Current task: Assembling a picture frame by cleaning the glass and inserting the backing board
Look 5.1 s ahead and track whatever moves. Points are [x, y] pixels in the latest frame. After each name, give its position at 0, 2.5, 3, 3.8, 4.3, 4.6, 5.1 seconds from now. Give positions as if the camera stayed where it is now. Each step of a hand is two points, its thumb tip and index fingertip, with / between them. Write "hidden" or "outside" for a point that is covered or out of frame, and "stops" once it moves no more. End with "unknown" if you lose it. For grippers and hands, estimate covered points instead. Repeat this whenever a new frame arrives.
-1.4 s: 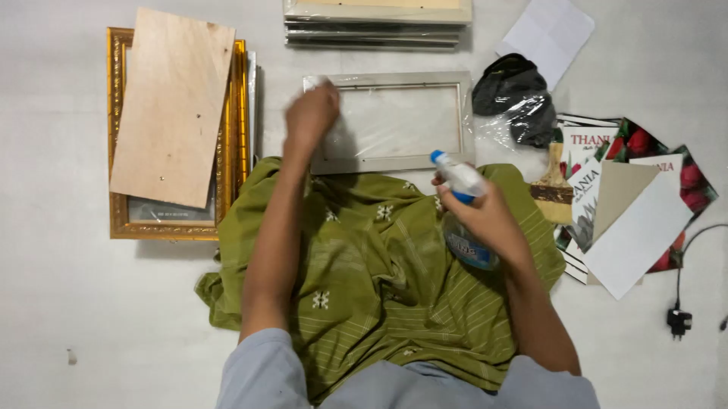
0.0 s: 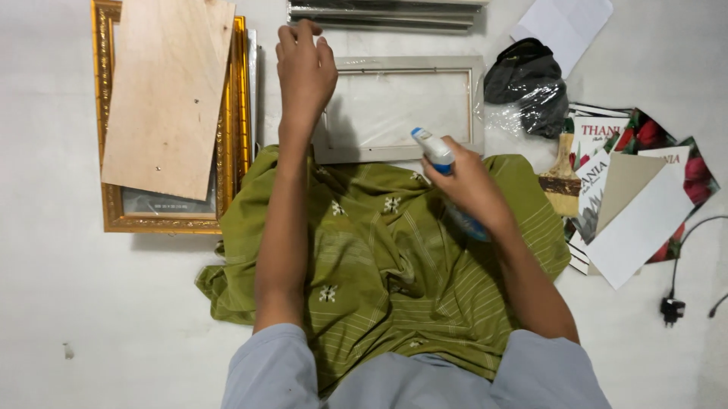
spray bottle with blue nozzle: [455, 191] hidden outside stops
yellow and dark grey cleaning cloth: [527, 86] [527, 86] [544, 48] [498, 93] [467, 81] [452, 72] [430, 72]
light grey picture frame with glass: [397, 109] [387, 84] stops
left hand: [321, 45]/[318, 33] [409, 130]/[396, 97] [414, 124]/[404, 101] [470, 66]/[484, 59] [429, 117]/[446, 65] [377, 47]/[390, 2] [378, 124]/[377, 117]
right hand: [425, 163]/[429, 156] [507, 5]/outside [597, 14]/[593, 16] [631, 0]/outside [510, 78]/[503, 82] [535, 39]/[532, 33] [467, 142]/[474, 116]

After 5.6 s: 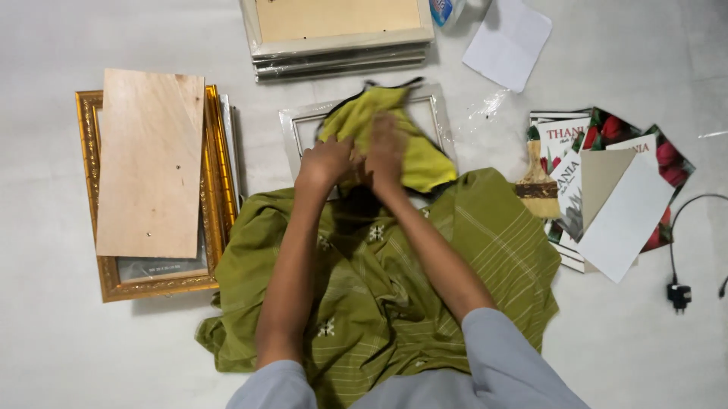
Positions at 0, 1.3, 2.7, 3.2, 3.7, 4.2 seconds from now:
yellow and dark grey cleaning cloth: [384, 139] [408, 137] [373, 146] [379, 142] stops
light grey picture frame with glass: [367, 142] [368, 150] [371, 143] [378, 132] [379, 123] [384, 120]
left hand: [358, 158]/[348, 147] [362, 144]/[349, 136] [316, 79]/[311, 81] [316, 72]/[291, 55] [322, 74]/[302, 63] [342, 65]/[325, 54]
right hand: [373, 135]/[378, 114] [404, 126]/[414, 118] [341, 150]/[327, 124] [355, 156]/[341, 112] [367, 146]/[351, 116] [361, 154]/[350, 143]

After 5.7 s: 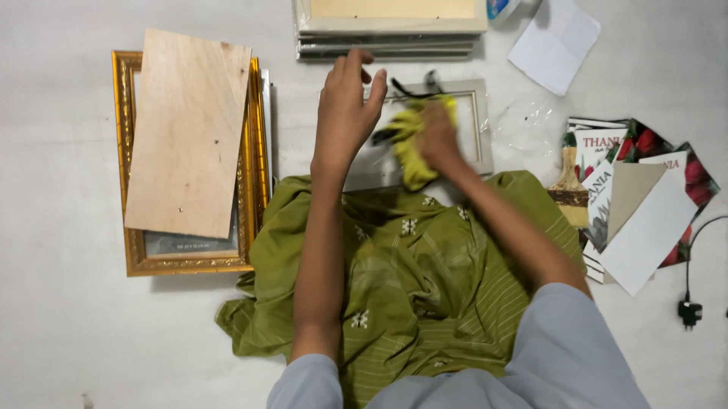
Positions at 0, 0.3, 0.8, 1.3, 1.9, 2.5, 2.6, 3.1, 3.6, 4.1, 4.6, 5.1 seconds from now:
yellow and dark grey cleaning cloth: [419, 136] [385, 145] [380, 145] [437, 133] [436, 125] [437, 129] [438, 130] [412, 139] [381, 152] [360, 144] [345, 135] [355, 144]
left hand: [381, 75]/[369, 62] [377, 79]/[367, 66] [372, 77]/[360, 71] [377, 81]/[362, 66] [384, 94]/[367, 76] [386, 88]/[365, 72] [387, 92]/[367, 72] [390, 96]/[366, 79] [377, 97]/[352, 83] [375, 101]/[349, 82] [382, 101]/[358, 80] [388, 109]/[359, 80]
right hand: [420, 133]/[424, 107] [382, 148]/[377, 143] [373, 154]/[360, 130] [476, 126]/[464, 108] [429, 110]/[443, 98] [431, 117]/[448, 100] [437, 116]/[449, 103] [405, 130]/[400, 114] [360, 155]/[365, 139] [344, 158]/[348, 144] [332, 152]/[334, 137] [355, 145]/[350, 124]

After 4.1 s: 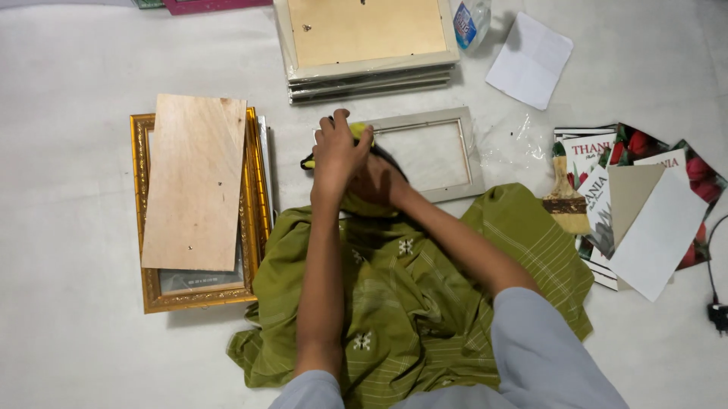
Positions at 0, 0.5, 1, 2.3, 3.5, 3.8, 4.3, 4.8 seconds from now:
yellow and dark grey cleaning cloth: [364, 170] [348, 163] [358, 170] [477, 152] [427, 144] [425, 150] [419, 154] [383, 148]
left hand: [369, 129]/[346, 117] [376, 129]/[353, 114] [382, 135]/[354, 114] [427, 140]/[421, 127] [375, 113]/[354, 103] [377, 114]/[356, 104] [385, 121]/[364, 111] [379, 116]/[357, 108]
right hand: [351, 184]/[353, 172] [337, 179]/[338, 166] [357, 170]/[352, 153] [474, 129]/[472, 112] [416, 126]/[445, 109] [416, 134]/[441, 117] [392, 147]/[409, 119] [368, 167]/[356, 153]

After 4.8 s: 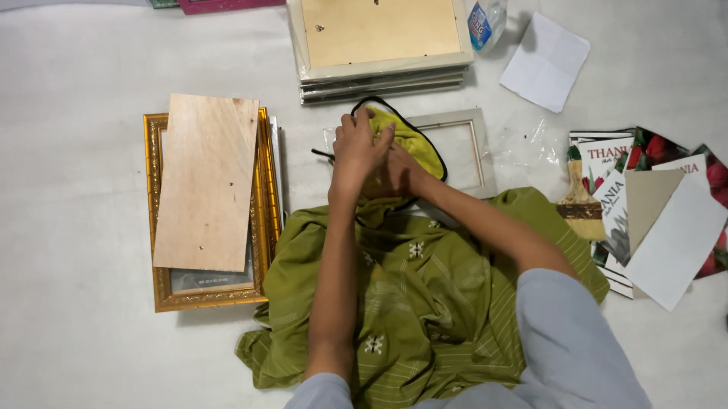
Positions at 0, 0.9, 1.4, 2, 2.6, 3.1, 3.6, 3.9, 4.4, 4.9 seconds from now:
yellow and dark grey cleaning cloth: [395, 157] [384, 160] [400, 166] [440, 153] [433, 161] [396, 159] [385, 166] [401, 172] [406, 168] [417, 167]
left hand: [393, 127]/[371, 118] [398, 134]/[375, 121] [403, 147]/[387, 127] [402, 136]/[386, 126] [404, 145]/[385, 133] [394, 136]/[377, 126] [393, 140]/[374, 128] [395, 143]/[376, 129] stops
right hand: [379, 175]/[368, 161] [368, 196]/[370, 171] [375, 197]/[376, 165] [428, 137]/[453, 124] [410, 143]/[438, 128] [361, 173]/[365, 163] [348, 186]/[347, 176] [387, 183]/[388, 182] [373, 187]/[376, 173] [405, 167]/[410, 149]

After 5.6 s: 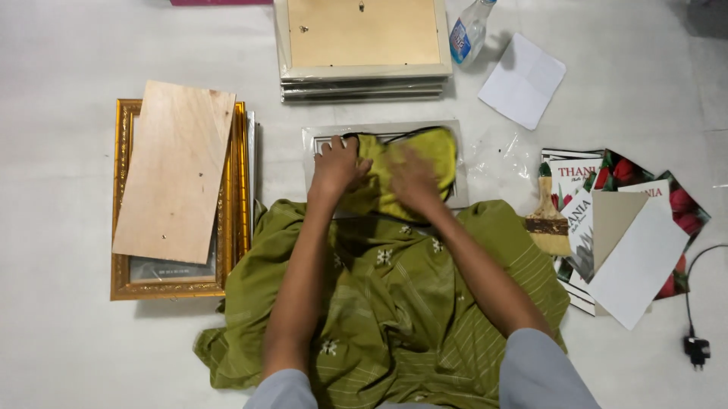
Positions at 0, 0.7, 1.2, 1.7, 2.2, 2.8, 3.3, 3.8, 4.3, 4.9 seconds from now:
yellow and dark grey cleaning cloth: [400, 174] [370, 171] [356, 167] [371, 176] [416, 177] [359, 171] [397, 183] [396, 194] [431, 186] [477, 92]
light grey picture frame with glass: [384, 167] [379, 165] [389, 165] [389, 165] [395, 164] [395, 168] [398, 165] [397, 166] [389, 172] [407, 162]
left hand: [367, 164]/[351, 148] [360, 156]/[344, 135] [367, 138]/[350, 120] [366, 129]/[343, 113] [365, 127]/[344, 112] [367, 131]/[347, 114] [364, 123]/[345, 106] [366, 130]/[347, 114] [390, 187]/[372, 166] [348, 122]/[345, 125]
right hand: [390, 175]/[385, 159] [370, 173]/[361, 159] [346, 192]/[347, 174] [343, 189]/[348, 163] [430, 168]/[423, 159] [339, 183]/[339, 169] [369, 193]/[379, 175] [419, 184]/[409, 170] [434, 181]/[440, 155] [509, 89]/[514, 73]

